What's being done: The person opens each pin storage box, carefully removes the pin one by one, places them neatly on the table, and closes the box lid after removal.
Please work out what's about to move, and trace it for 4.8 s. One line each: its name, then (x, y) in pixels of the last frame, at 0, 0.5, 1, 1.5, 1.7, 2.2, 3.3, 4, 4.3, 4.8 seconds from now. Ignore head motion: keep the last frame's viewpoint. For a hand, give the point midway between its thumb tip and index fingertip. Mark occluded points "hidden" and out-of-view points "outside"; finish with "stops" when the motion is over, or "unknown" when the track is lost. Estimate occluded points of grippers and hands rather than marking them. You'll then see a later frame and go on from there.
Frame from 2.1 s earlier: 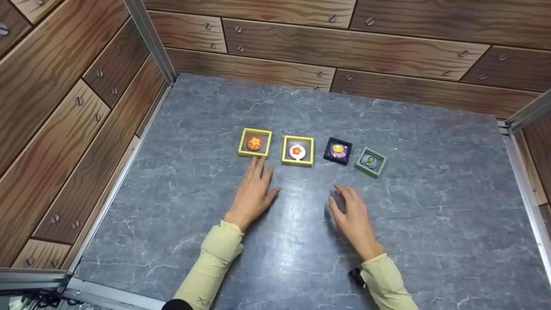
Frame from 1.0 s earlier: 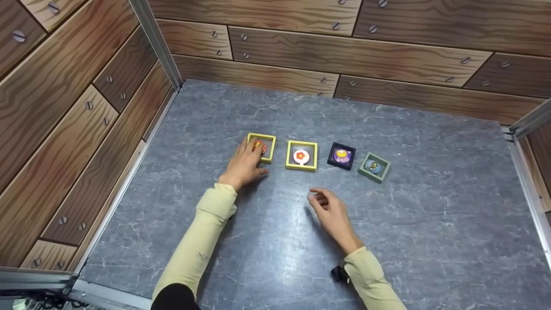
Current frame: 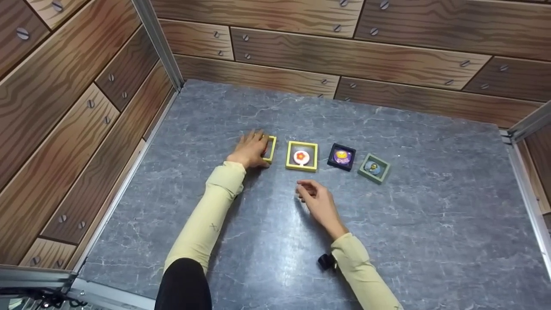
yellow square display box: (263, 148) (263, 148) (262, 150) (263, 157) (264, 163) (269, 173) (275, 184) (280, 187) (283, 190) (290, 192)
round orange pin with yellow star: hidden hidden hidden (263, 160) (264, 165) (269, 176) (273, 186) (276, 190) (279, 192) (288, 195)
left hand: (277, 155) (278, 155) (277, 156) (279, 162) (280, 167) (285, 179) (291, 188) (294, 192) (297, 194) (305, 196)
right hand: (305, 188) (299, 184) (295, 185) (294, 184) (293, 183) (293, 179) (297, 184) (300, 188) (303, 187) (309, 187)

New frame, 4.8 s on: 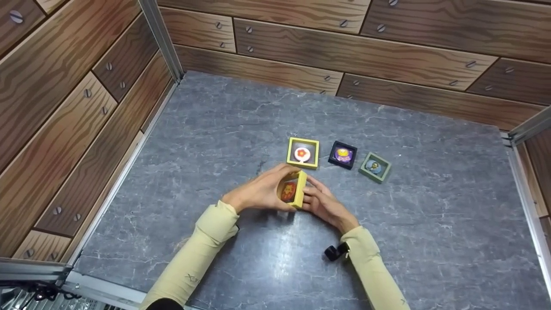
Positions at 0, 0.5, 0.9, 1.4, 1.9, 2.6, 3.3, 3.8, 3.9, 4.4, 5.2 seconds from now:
yellow square display box: (291, 189) (298, 190) (298, 192) (299, 193) (301, 194) (302, 195) (302, 196) (300, 195) (298, 195) (294, 192) (289, 192)
round orange pin with yellow star: (288, 192) (295, 192) (295, 194) (296, 196) (297, 197) (298, 197) (299, 199) (295, 197) (294, 197) (288, 194) (287, 192)
right hand: (309, 185) (314, 185) (316, 187) (315, 189) (317, 192) (318, 193) (316, 194) (315, 190) (315, 190) (309, 188) (309, 190)

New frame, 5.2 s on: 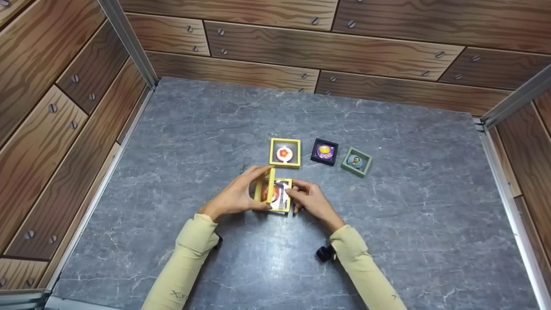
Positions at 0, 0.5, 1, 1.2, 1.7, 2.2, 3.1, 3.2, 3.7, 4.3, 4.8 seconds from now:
round orange pin with yellow star: (271, 194) (272, 188) (272, 188) (272, 188) (272, 188) (273, 188) (273, 189) (273, 189) (276, 190) (288, 192) (299, 192)
left hand: (280, 190) (271, 185) stops
right hand: (293, 189) (296, 186) (297, 184) (297, 184) (297, 183) (278, 186) (274, 191) (275, 191) (277, 192) (288, 193) (299, 194)

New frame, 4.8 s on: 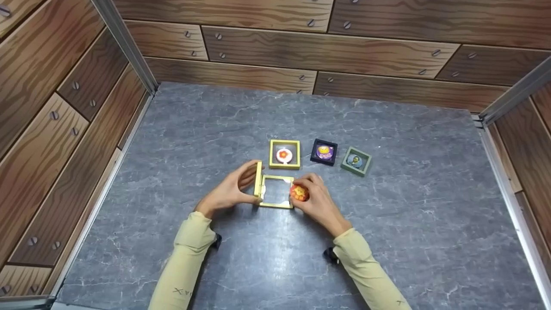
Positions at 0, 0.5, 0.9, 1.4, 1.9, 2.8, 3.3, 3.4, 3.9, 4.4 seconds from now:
round orange pin with yellow star: (300, 193) (316, 194) (325, 194) (335, 195) (342, 195) stops
right hand: (299, 194) (317, 195) (325, 196) (336, 196) (342, 196) (343, 198) (343, 195) (344, 194) (344, 182) (315, 181)

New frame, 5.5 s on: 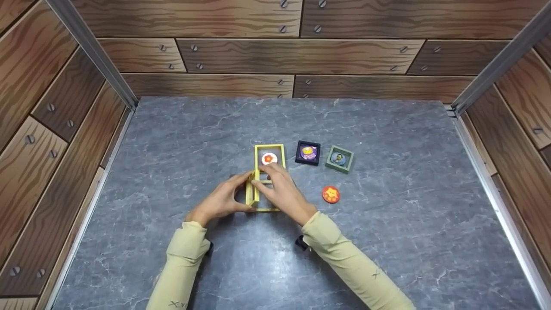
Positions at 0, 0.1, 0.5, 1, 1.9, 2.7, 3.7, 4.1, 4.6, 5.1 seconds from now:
left hand: (262, 193) (262, 193) (264, 193) (271, 194) (274, 200) (274, 199) (280, 187) (281, 172) (281, 165) (285, 163)
right hand: (264, 178) (264, 179) (265, 179) (276, 183) (286, 188) (287, 190) (287, 187) (290, 186) (294, 180) (295, 174)

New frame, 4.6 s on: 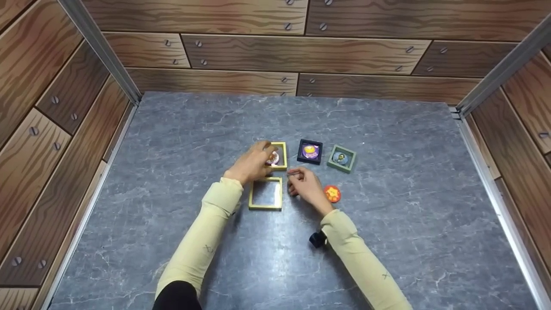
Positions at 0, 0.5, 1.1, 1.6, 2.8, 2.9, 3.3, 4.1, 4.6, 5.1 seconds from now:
yellow square display box with white flower pin: (272, 156) (273, 156) (273, 156) (274, 156) (277, 161) (277, 161) (276, 162) (281, 170) (286, 173) (289, 176)
left hand: (283, 163) (286, 161) (287, 159) (288, 159) (291, 165) (291, 165) (289, 166) (293, 175) (297, 178) (300, 181)
right hand: (295, 178) (296, 173) (295, 172) (296, 171) (298, 168) (298, 168) (297, 168) (300, 168) stops

